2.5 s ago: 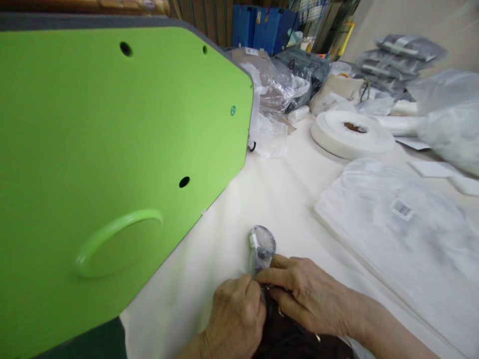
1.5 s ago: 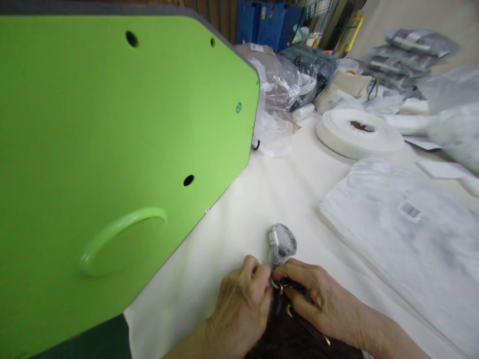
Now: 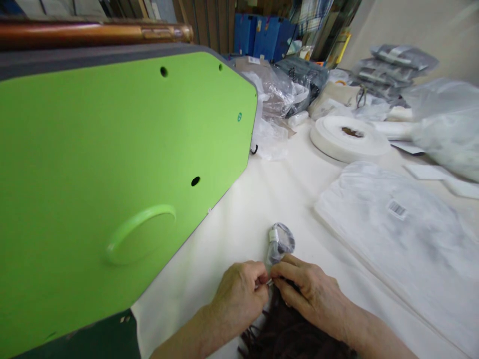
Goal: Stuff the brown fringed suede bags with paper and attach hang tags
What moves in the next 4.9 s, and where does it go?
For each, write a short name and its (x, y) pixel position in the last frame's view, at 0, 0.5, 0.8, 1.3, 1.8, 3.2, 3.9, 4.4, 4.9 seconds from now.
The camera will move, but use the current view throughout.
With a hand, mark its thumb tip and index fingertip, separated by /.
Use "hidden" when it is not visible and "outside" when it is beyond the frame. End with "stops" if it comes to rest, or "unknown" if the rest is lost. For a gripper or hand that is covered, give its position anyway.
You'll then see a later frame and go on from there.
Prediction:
brown fringed suede bag with paper band: (290, 335) (301, 334) (301, 334) (301, 334) (301, 334) (301, 334) outside outside outside
kraft hang tag with string: hidden (310, 278) (320, 276) (297, 344) (277, 310) hidden (223, 307) stops
left hand: (260, 288)/(265, 291) (270, 286)/(269, 280) (270, 296)/(267, 289) (268, 320)/(261, 317) outside/(290, 340) (248, 298)/(244, 284) (286, 269)/(287, 254) (307, 345)/(326, 343) outside/(318, 335)
right hand: (279, 281)/(270, 287) (314, 282)/(295, 281) (309, 282)/(308, 281) (286, 321)/(279, 298) (276, 292)/(280, 288) (366, 312)/(349, 314) (312, 351)/(309, 331) unknown

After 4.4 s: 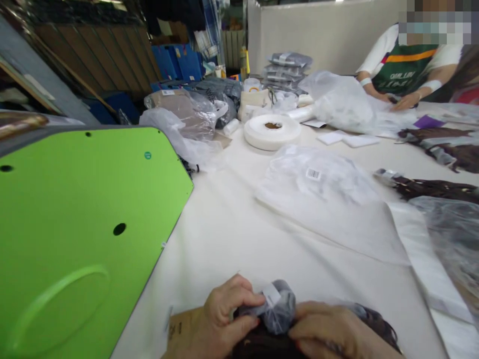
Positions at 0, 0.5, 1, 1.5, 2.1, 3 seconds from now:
brown fringed suede bag with paper band: (292, 344) (304, 336) outside outside outside outside
left hand: (256, 320)/(267, 310) outside/(268, 307) (264, 358)/(279, 338) outside (297, 287)/(287, 275) outside/(331, 342)

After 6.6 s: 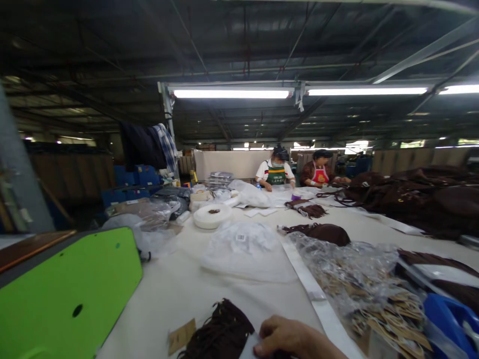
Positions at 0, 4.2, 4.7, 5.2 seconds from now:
brown fringed suede bag with paper band: (228, 337) (159, 316) stops
right hand: (254, 357)/(254, 352) outside outside outside

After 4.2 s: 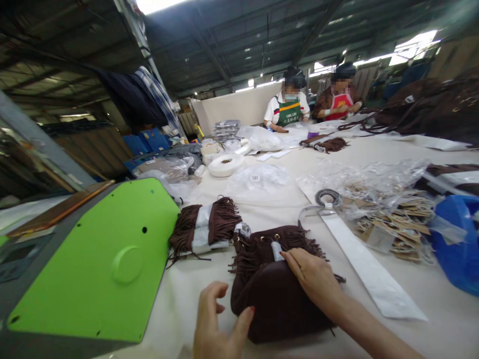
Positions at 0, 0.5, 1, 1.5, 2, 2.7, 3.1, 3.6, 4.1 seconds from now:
brown fringed suede bag: (283, 284) (283, 284) (284, 290) (285, 287) (284, 286) (283, 282) (283, 283) (281, 278) (276, 273)
right hand: (284, 253)/(288, 267) (278, 248)/(288, 266) (337, 315)/(352, 331) (370, 257)/(369, 261) (354, 256)/(348, 251) (326, 287)/(319, 268) (329, 290)/(318, 271) (324, 284)/(326, 282) (316, 286)/(313, 292)

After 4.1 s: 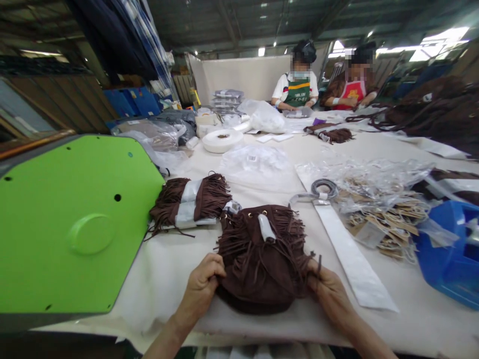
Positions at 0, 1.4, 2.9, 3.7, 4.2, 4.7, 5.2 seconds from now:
brown fringed suede bag: (262, 257) (264, 265) (275, 266) (276, 257) (274, 249) (282, 243) (267, 245)
left hand: (218, 276)/(224, 283) (229, 305)/(229, 314) (286, 328)/(271, 282) (290, 284)/(283, 264) (298, 213)/(293, 217) (293, 196)/(284, 204) (291, 202)/(285, 211)
right hand: (302, 274)/(298, 278) (300, 279)/(299, 278) (328, 305)/(321, 306) (309, 270)/(305, 275) (310, 276)/(299, 273) (312, 259)/(298, 256) (311, 264)/(300, 268)

